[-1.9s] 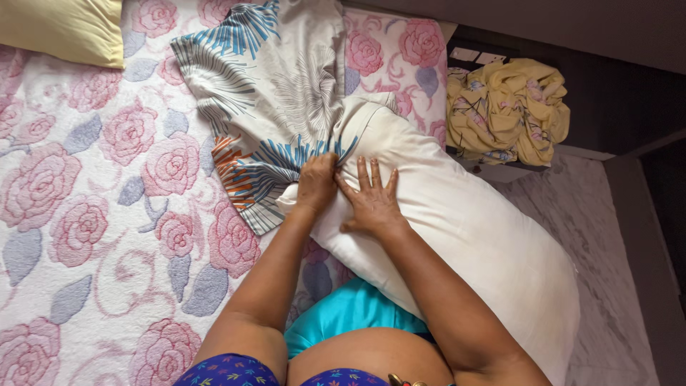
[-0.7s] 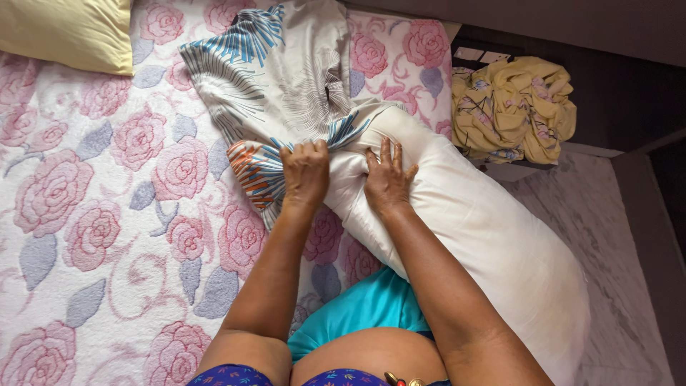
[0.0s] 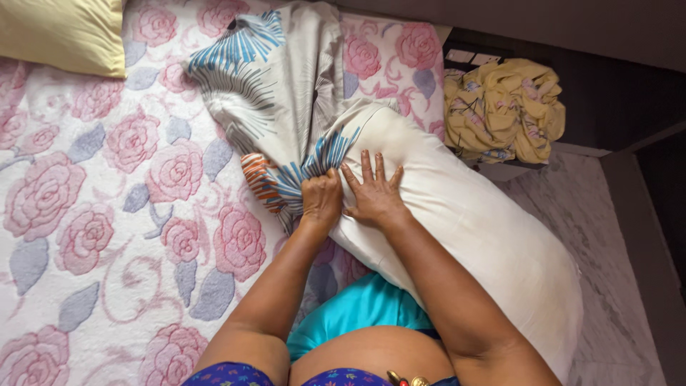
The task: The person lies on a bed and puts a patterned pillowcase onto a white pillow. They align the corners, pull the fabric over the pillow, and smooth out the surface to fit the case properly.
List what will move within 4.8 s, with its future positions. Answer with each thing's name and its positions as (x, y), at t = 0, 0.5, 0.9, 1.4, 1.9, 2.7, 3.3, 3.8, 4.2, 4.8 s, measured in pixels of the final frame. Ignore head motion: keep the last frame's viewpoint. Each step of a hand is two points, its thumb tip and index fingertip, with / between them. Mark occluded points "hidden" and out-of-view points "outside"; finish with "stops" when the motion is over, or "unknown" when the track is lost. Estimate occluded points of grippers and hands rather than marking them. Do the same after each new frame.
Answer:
white pillow: (459, 231) (444, 238) (430, 235) (432, 236) (443, 222) stops
patterned pillowcase: (284, 105) (279, 106) (274, 108) (285, 98) (307, 83) (304, 84) (305, 88) stops
left hand: (333, 182)/(331, 180) (326, 189)/(327, 180) (320, 196)/(322, 186) (328, 160)/(330, 155) (344, 158)/(346, 151) (320, 167)/(317, 152) (305, 170)/(298, 154) (325, 178)/(327, 173) (364, 157)/(365, 146) (371, 172)/(369, 165)
right hand: (342, 214)/(342, 162) (369, 158)/(368, 131) (366, 155)/(372, 116) (396, 123)/(404, 112) (366, 153)/(378, 124) (357, 186)/(359, 144) (373, 162)/(365, 141) (374, 162)/(369, 143) (372, 170)/(367, 143) (375, 174)/(378, 152)

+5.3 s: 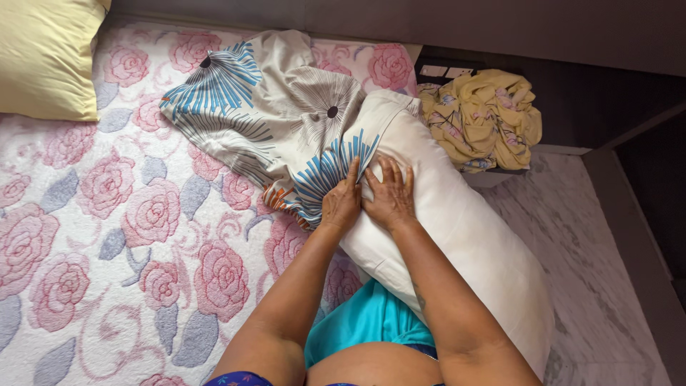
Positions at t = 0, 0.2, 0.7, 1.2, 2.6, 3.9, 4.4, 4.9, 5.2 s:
patterned pillowcase: (285, 116) (285, 117) (287, 119) (278, 125) (283, 128) (267, 138) (288, 135) (284, 132) (279, 134)
left hand: (358, 187)/(353, 158) (352, 188)/(358, 160) (357, 194)/(367, 169) (362, 160)/(362, 149) (381, 180)/(379, 180) (357, 128)/(357, 119) (434, 161)/(428, 163) (377, 181)/(379, 158) (377, 187)/(375, 164)
right hand: (361, 199)/(365, 166) (372, 191)/(397, 153) (394, 186)/(389, 166) (380, 195)/(371, 188) (403, 191)/(417, 166) (380, 203)/(375, 192) (371, 204)/(375, 188) (375, 207)/(387, 172) (373, 224)/(386, 177)

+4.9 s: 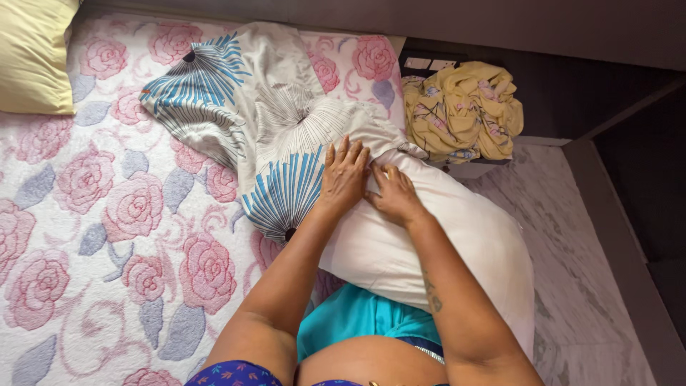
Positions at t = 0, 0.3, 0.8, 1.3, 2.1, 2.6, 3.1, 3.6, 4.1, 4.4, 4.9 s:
white pillow: (416, 223) (413, 224) (416, 223) (404, 202) (402, 211) (407, 206) (404, 207) (388, 201) (393, 200) (390, 199) (389, 193)
patterned pillowcase: (270, 120) (266, 123) (269, 122) (273, 107) (272, 115) (275, 108) (270, 109) (264, 97) (271, 96) (277, 98) (275, 92)
left hand: (366, 169)/(367, 146) (365, 175)/(363, 152) (370, 158)/(377, 139) (355, 161)/(362, 136) (347, 173)/(351, 164) (316, 175)/(318, 157) (322, 173)/(326, 158) (311, 136)/(322, 123) (281, 157)/(281, 149) (310, 168)/(316, 161) (282, 140)/(240, 117)
right hand: (364, 195)/(376, 160) (362, 212)/(374, 165) (387, 154)/(384, 151) (363, 177)/(367, 152) (353, 192)/(353, 157) (340, 200)/(350, 155) (344, 212)/(341, 170) (344, 153)/(342, 147) (341, 162)/(336, 152) (342, 152)/(341, 151) (370, 134)/(365, 123)

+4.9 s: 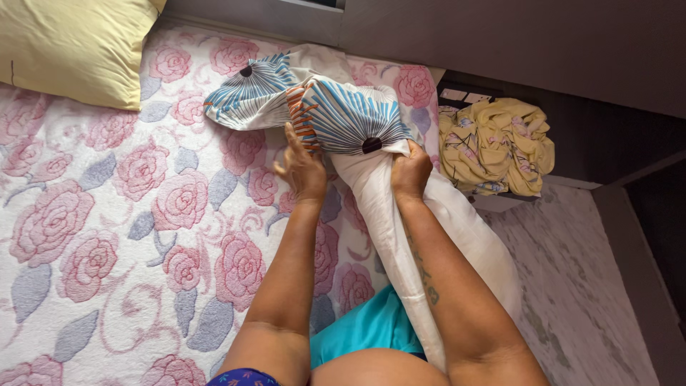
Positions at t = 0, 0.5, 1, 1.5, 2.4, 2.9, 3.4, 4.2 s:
white pillow: (416, 209) (384, 205) (378, 210) (382, 205) (406, 222) (445, 228) (431, 231) (439, 235)
patterned pillowcase: (319, 105) (296, 115) (294, 132) (297, 137) (317, 139) (363, 123) (358, 127) (362, 129)
left hand: (319, 149)/(285, 125) (334, 153)/(326, 147) (327, 169)/(332, 162) (365, 173)/(357, 152) (397, 174)/(397, 155) (434, 169)/(436, 151) (409, 193)/(416, 174) (424, 172)/(430, 167)
right hand: (403, 151)/(400, 140) (327, 189)/(329, 170) (346, 201)/(370, 160) (366, 198)/(373, 170) (421, 179)/(424, 177) (459, 173)/(463, 168) (411, 222)/(415, 193) (441, 190)/(446, 183)

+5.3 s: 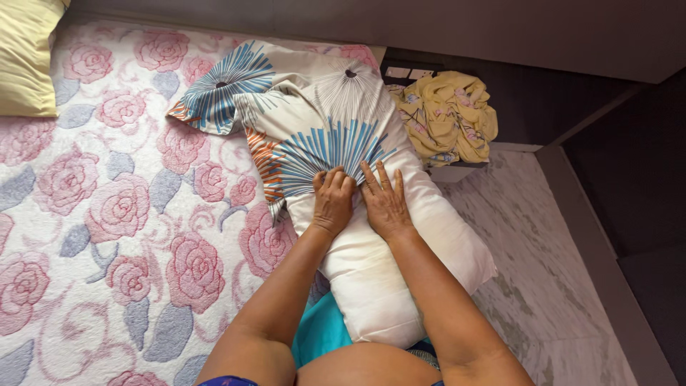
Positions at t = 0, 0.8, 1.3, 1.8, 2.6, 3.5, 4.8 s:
white pillow: (377, 217) (374, 216) (375, 216) (375, 218) (374, 215) (359, 221) (355, 221)
patterned pillowcase: (300, 116) (295, 115) (296, 117) (296, 116) (304, 118) (312, 118) (314, 121)
left hand: (352, 188)/(353, 183) (308, 204)/(304, 195) (360, 193)/(363, 163) (358, 195)/(356, 169) (343, 188)/(345, 183) (358, 187)/(362, 170) (349, 184)/(344, 171)
right hand: (370, 196)/(363, 185) (373, 197)/(360, 185) (371, 194)/(366, 169) (382, 174)/(378, 155) (382, 160)/(378, 158) (375, 177)/(378, 160) (368, 181)/(373, 177)

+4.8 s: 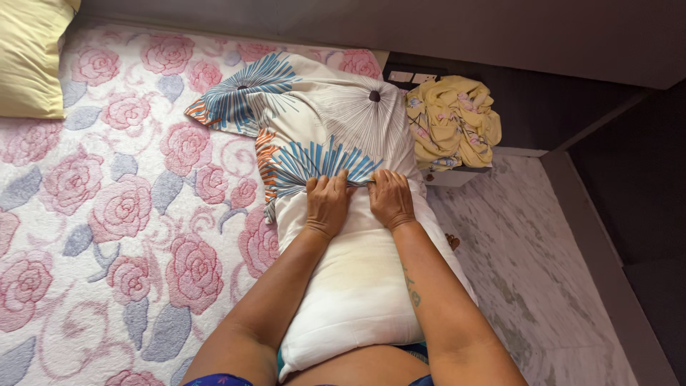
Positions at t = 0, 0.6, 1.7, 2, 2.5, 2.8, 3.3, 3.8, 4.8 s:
left hand: (350, 186)/(345, 173) (362, 186)/(357, 187) (366, 198)/(359, 193) (367, 202)/(368, 180) (363, 196)/(360, 191) (377, 194)/(379, 185) (381, 203)/(378, 201) (371, 193)/(373, 185) (352, 191)/(352, 188)
right hand: (369, 184)/(374, 180) (378, 187)/(372, 181) (377, 190)/(372, 185) (373, 196)/(370, 191) (401, 181)/(394, 175) (394, 189)/(389, 186) (428, 184)/(425, 178) (389, 191)/(382, 179) (394, 180)/(379, 177)

